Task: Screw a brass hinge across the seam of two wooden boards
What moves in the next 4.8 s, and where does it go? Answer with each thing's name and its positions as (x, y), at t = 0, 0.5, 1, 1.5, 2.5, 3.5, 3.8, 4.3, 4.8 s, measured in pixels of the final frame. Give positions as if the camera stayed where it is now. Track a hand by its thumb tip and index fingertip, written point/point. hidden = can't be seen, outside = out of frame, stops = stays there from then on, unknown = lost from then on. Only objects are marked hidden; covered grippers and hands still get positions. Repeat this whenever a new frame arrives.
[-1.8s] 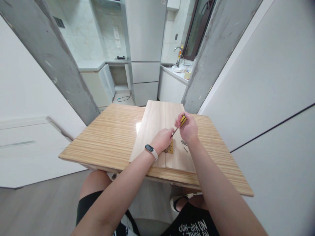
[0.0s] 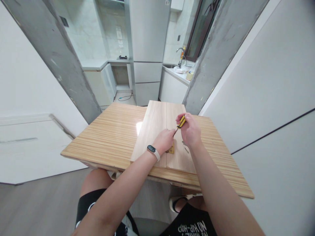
left hand: (171, 136)/(175, 136) (171, 137)/(175, 136) (171, 137)/(175, 136) (171, 138)/(175, 137) (171, 138)/(175, 136) (172, 135)/(175, 131) (181, 131)/(180, 127) (180, 130)/(178, 131) (179, 128)/(177, 127)
right hand: (185, 115)/(180, 117) (180, 116)/(182, 117) (183, 115)/(180, 117) (185, 114)/(181, 115) (179, 116)/(179, 116) (177, 119)/(184, 118) (177, 119)/(184, 120) (180, 121)/(176, 115) (176, 121)/(177, 117)

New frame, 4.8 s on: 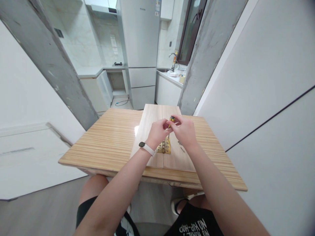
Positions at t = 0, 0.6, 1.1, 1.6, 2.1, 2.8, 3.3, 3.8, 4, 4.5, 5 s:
right hand: (169, 122)/(169, 118) (174, 123)/(171, 117) (172, 123)/(174, 121) (171, 121)/(176, 118) (174, 123)/(174, 119) (172, 121)/(173, 116) (174, 122)/(172, 118) (172, 121)/(176, 123) (171, 121)/(176, 123) (174, 122)/(170, 118) (174, 122)/(172, 119)

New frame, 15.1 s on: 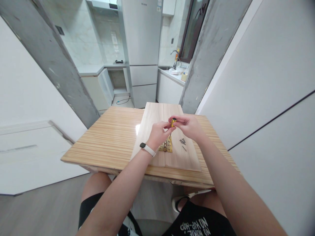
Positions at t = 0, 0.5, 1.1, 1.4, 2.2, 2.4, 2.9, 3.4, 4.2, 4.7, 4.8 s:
yellow and black screwdriver: (173, 124) (174, 125) (175, 124) (174, 123) (172, 125) (174, 125) (173, 125) (174, 123) (174, 123) (193, 125) (194, 129)
left hand: (175, 128)/(175, 128) (175, 129)/(176, 128) (176, 128)/(175, 129) (173, 129)/(174, 128) (175, 128)/(174, 129) (176, 128)/(176, 129) (176, 129)/(176, 129) (174, 130)/(175, 128) (173, 128)/(174, 129) (149, 142)/(148, 132) (147, 141)/(146, 133)
right hand: (173, 124)/(168, 120) (175, 124)/(171, 120) (176, 123)/(173, 118) (173, 123)/(172, 117) (173, 124)/(170, 120) (175, 123)/(172, 119) (174, 123)/(173, 119) (171, 123)/(173, 122) (170, 121)/(173, 122) (186, 123)/(189, 127) (188, 128)/(191, 130)

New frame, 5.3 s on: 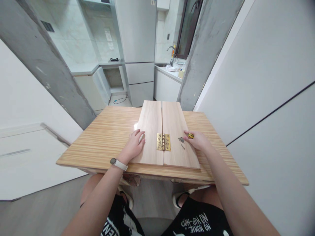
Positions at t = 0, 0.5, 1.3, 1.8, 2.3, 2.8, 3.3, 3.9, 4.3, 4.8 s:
yellow and black screwdriver: (190, 135) (189, 135) (184, 142) (171, 134) (173, 136) (170, 149) (170, 149) (178, 138) (179, 123) (166, 123)
small metal screw: (183, 146) (183, 146) (171, 139) (163, 133) (157, 136) stops
left hand: (144, 139)/(145, 133) (145, 139)/(146, 133) (151, 142)/(153, 138) (163, 136)/(166, 133) (157, 136)/(159, 136) stops
right hand: (184, 137)/(184, 131) (184, 137)/(184, 131) (181, 142)/(180, 143) (164, 135)/(165, 136) (164, 139)/(167, 139) (165, 149)/(164, 142) (165, 149)/(164, 142) (169, 138)/(171, 133) (184, 108)/(178, 118) (168, 111)/(167, 121)

